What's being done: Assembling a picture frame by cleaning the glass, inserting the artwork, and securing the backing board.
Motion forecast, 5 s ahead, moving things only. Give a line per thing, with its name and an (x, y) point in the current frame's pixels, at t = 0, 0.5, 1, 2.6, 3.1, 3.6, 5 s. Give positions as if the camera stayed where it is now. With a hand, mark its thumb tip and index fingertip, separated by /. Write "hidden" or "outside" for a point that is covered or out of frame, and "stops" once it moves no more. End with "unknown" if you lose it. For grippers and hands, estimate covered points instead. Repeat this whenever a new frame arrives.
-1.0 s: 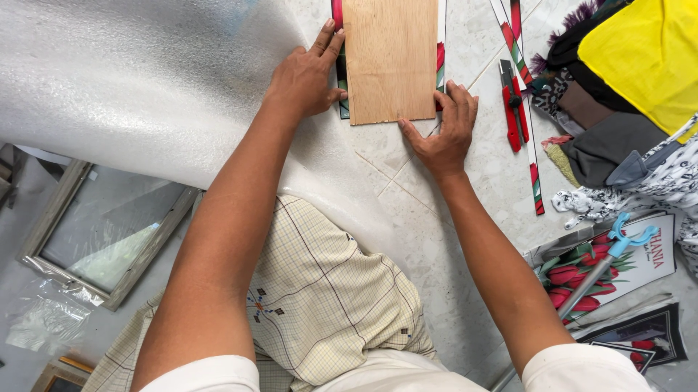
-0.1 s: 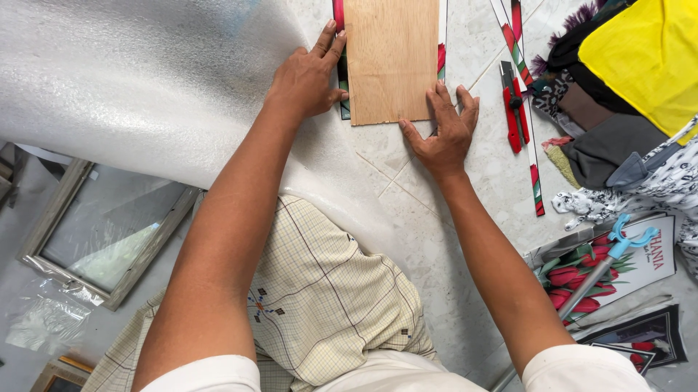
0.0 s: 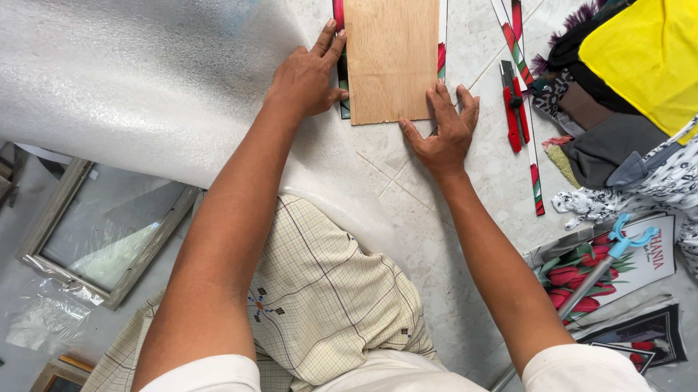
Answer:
red utility knife: (511, 107) (511, 107) (511, 107) hidden hidden hidden (438, 86)
left hand: (347, 92)/(342, 30) (348, 91)/(358, 35) (369, 66)/(362, 50) (379, 57)/(399, 19) (382, 62)/(403, 23) (384, 64)/(405, 23) (373, 60)/(394, 22)

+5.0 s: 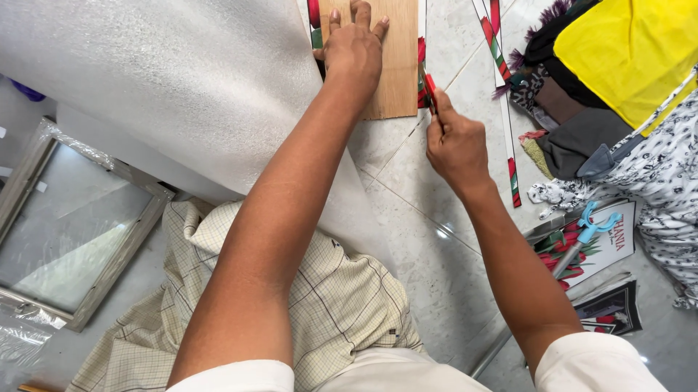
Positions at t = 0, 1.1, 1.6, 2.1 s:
red utility knife: (431, 93) hidden hidden (427, 45)
right hand: (438, 120)/(439, 89) outside outside/(433, 7) (433, 74)/(433, 41)

